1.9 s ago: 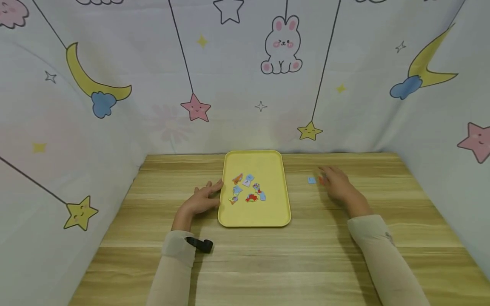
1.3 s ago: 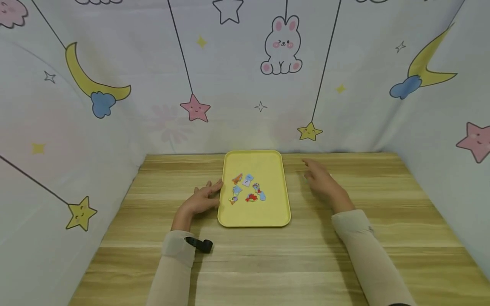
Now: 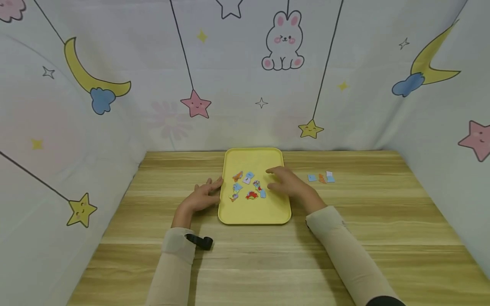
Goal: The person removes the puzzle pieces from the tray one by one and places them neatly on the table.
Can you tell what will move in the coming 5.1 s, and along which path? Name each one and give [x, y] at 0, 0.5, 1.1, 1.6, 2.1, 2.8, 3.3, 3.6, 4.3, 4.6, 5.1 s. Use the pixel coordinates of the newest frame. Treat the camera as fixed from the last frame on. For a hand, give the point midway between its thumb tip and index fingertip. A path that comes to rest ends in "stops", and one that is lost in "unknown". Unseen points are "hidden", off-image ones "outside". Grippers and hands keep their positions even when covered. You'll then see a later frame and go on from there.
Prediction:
right hand: [263, 178] [260, 180] [255, 187] [254, 188] [254, 189] [256, 191] [256, 191] [258, 190] [262, 189] stops

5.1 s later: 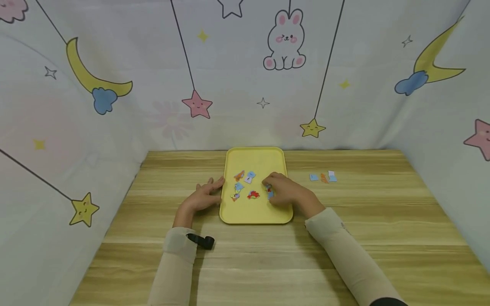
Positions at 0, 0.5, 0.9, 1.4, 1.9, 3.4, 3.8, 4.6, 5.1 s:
long blue puzzle piece with cartoon character: [269, 190] [270, 189] [275, 185] [285, 181] [299, 178] [331, 173] [337, 174] [342, 177] [342, 177]
right hand: [263, 190] [264, 188] [268, 184] [277, 180] [291, 177] [322, 171] [328, 172] stops

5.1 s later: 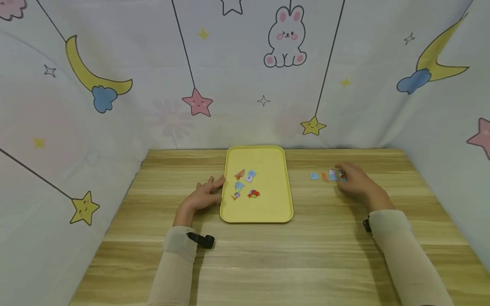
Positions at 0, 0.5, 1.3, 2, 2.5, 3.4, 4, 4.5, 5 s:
right hand: [330, 174] [315, 169] [280, 168] [270, 172] [263, 173] [254, 175] [249, 177] [245, 180] [246, 183]

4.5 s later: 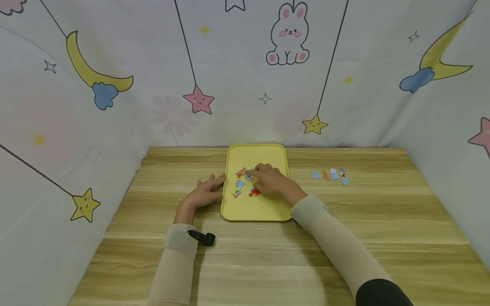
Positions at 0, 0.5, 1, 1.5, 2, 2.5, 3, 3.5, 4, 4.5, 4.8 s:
blue and white puzzle piece: [250, 176] [254, 177] [259, 175] [263, 172] [271, 170] [276, 171] [284, 173] [292, 177] [297, 180] [303, 184] [308, 185]
right hand: [246, 178] [247, 181] [251, 175] [256, 171] [263, 168] [269, 170] [277, 172] [284, 175] [289, 178] [296, 181] [300, 182]

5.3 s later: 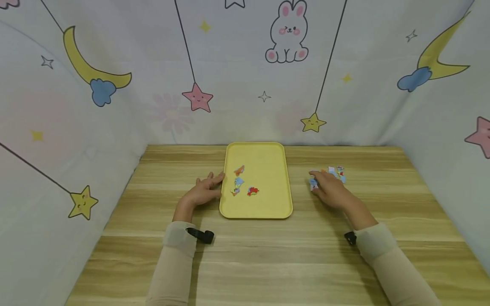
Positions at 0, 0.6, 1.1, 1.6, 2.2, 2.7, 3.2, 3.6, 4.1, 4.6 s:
right hand: [306, 180] [301, 181] [284, 181] [270, 182] [257, 186] [249, 190] [245, 192] [245, 194] [248, 195] [251, 194]

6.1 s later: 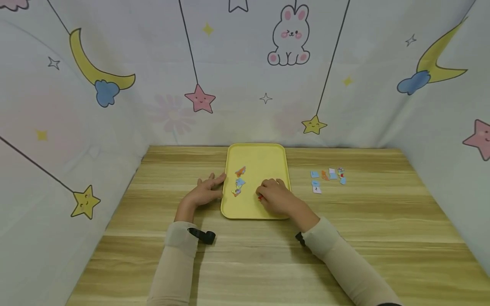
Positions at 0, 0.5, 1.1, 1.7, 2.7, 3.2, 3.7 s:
red puzzle piece: [261, 197] [267, 195] [277, 192] [283, 190] [306, 186] [319, 185] [324, 185]
right hand: [255, 197] [261, 194] [271, 190] [277, 190] [301, 186] [312, 185] [317, 184]

